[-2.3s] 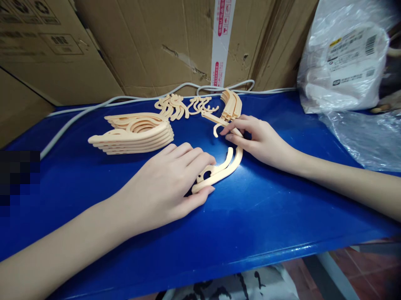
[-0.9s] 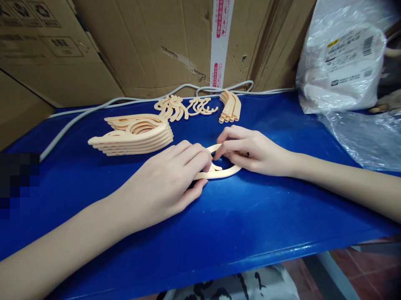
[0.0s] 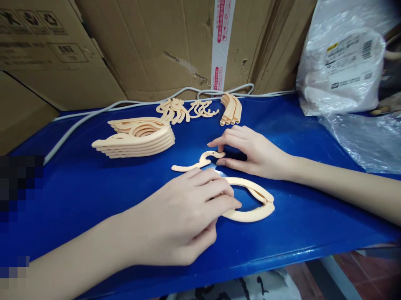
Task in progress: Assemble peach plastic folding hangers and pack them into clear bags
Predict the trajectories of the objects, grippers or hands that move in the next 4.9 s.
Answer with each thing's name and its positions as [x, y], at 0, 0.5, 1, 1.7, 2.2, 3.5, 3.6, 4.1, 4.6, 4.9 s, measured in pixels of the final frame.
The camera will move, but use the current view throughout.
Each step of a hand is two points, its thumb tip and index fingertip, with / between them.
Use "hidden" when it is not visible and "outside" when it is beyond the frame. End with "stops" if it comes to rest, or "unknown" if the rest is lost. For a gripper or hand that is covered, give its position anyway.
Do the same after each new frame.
peach plastic folding hanger: [244, 203] [223, 189] [216, 190] [189, 173] [204, 178] [205, 164] [204, 164] [207, 162] stops
small curved peach hanger clip: [202, 161] [228, 128] [230, 141] [226, 150] [232, 137] [231, 151] [230, 151] [230, 153] hidden hidden
left hand: [218, 214]/[239, 214] [196, 173]/[212, 183] [209, 181]/[201, 164] [180, 158]/[185, 157] [215, 187]/[209, 174] [207, 168]/[203, 169] [206, 169]/[205, 167] [208, 169]/[208, 168] [208, 170]/[210, 167] [208, 171]/[211, 167]
right hand: [217, 163]/[209, 151] [236, 118]/[244, 120] [231, 144]/[227, 152] [223, 152]/[227, 161] [228, 142]/[216, 140] [216, 162]/[228, 161] [218, 161]/[230, 161] [219, 162]/[223, 159] stops

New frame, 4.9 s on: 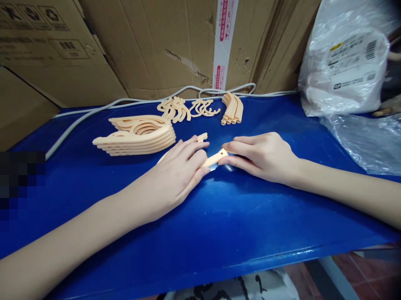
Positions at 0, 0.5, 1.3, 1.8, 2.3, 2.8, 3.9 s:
left hand: [209, 169]/[211, 165] [211, 168]/[215, 166] [210, 167]/[209, 166] [210, 169]/[209, 168] [208, 168]/[211, 166] [209, 168]/[209, 169] [210, 171]/[208, 173]
right hand: [223, 161]/[224, 156] [226, 162]/[228, 156] [220, 157]/[232, 156] [220, 157]/[232, 159] [223, 162]/[230, 159] [222, 160]/[230, 158] [223, 166]/[227, 159]

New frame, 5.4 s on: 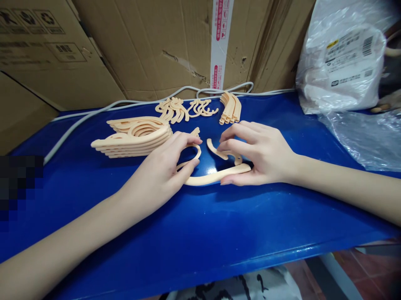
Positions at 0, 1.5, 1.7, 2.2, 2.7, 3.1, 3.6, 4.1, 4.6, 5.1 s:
peach plastic folding hanger: [200, 175] [200, 177] [201, 178] [203, 170] [201, 167] [201, 169] [215, 176] [217, 166] [214, 164] [208, 148]
small curved peach hanger clip: [224, 155] hidden hidden [214, 166] [214, 166] [211, 170] [223, 169] [209, 170] [208, 169] [199, 157]
left hand: [198, 159]/[203, 147] [195, 164]/[205, 153] [201, 164]/[208, 154] [201, 160]/[208, 156] [195, 153]/[202, 145] [186, 156]/[199, 151] [195, 162]/[203, 150] [210, 179]/[207, 141] [218, 187]/[204, 141] [208, 166]/[199, 126]
right hand: [218, 185]/[223, 155] [221, 183]/[212, 179] [221, 182]/[214, 178] [219, 173]/[216, 168] [218, 186]/[222, 174] [215, 172]/[218, 161] [216, 163]/[218, 147] [219, 196]/[206, 159] [218, 153]/[214, 149] [221, 136]/[223, 144]

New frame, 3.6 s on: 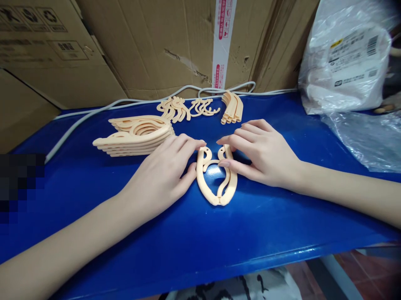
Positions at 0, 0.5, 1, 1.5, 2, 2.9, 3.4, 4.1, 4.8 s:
peach plastic folding hanger: [217, 176] [219, 165] [216, 164] [210, 148] [210, 151] [211, 157] [211, 158] [136, 110] [137, 125]
small curved peach hanger clip: [225, 169] [211, 170] [210, 169] [201, 156] [199, 163] [197, 170] [198, 169] hidden hidden
left hand: [197, 161]/[205, 150] [212, 179]/[209, 140] [220, 187]/[206, 140] [210, 166]/[201, 125] [214, 174]/[209, 127] [214, 181]/[216, 130] [212, 179]/[210, 130] [136, 130]/[133, 90] [134, 136]/[138, 103]
right hand: [218, 163]/[220, 147] [221, 196]/[208, 158] [221, 152]/[216, 148] [224, 135]/[225, 143] [224, 138]/[226, 149] [224, 145]/[228, 156] [223, 147]/[230, 157] [221, 161]/[214, 135] [219, 163]/[211, 140]

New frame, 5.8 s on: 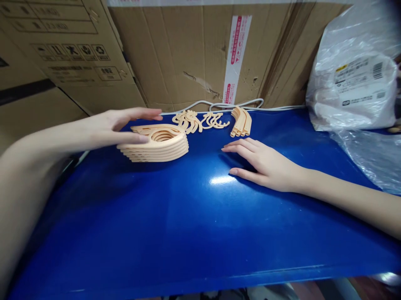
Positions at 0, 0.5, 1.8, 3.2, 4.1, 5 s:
pair of curved peach hanger arms: hidden hidden hidden [246, 119] [247, 119] [261, 122]
left hand: [152, 138]/[160, 113] [132, 134]/[136, 121] [190, 136]/[195, 113] [219, 190]/[220, 161] stops
right hand: [229, 173]/[222, 153] [229, 173]/[220, 155] [229, 173]/[222, 156] [246, 117]/[252, 114] [243, 116]/[246, 107] [256, 117]/[250, 112]

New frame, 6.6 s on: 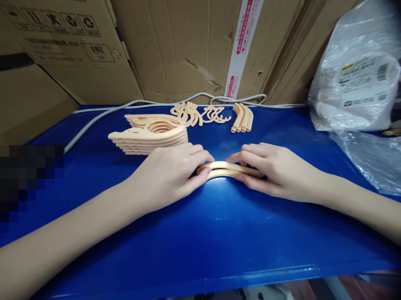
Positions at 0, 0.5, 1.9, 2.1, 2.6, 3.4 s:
pair of curved peach hanger arms: [229, 170] [230, 170] [235, 174] [235, 175] [237, 175] [236, 172]
left hand: [210, 168]/[210, 165] [212, 170]/[214, 165] [215, 177]/[215, 173] [214, 180]/[214, 175] [216, 180]/[212, 173] [213, 175]/[210, 172]
right hand: [238, 177]/[227, 166] [239, 176]/[229, 167] [244, 179]/[238, 175] [244, 180]/[239, 176] [241, 164]/[235, 155] [218, 116]/[219, 117]

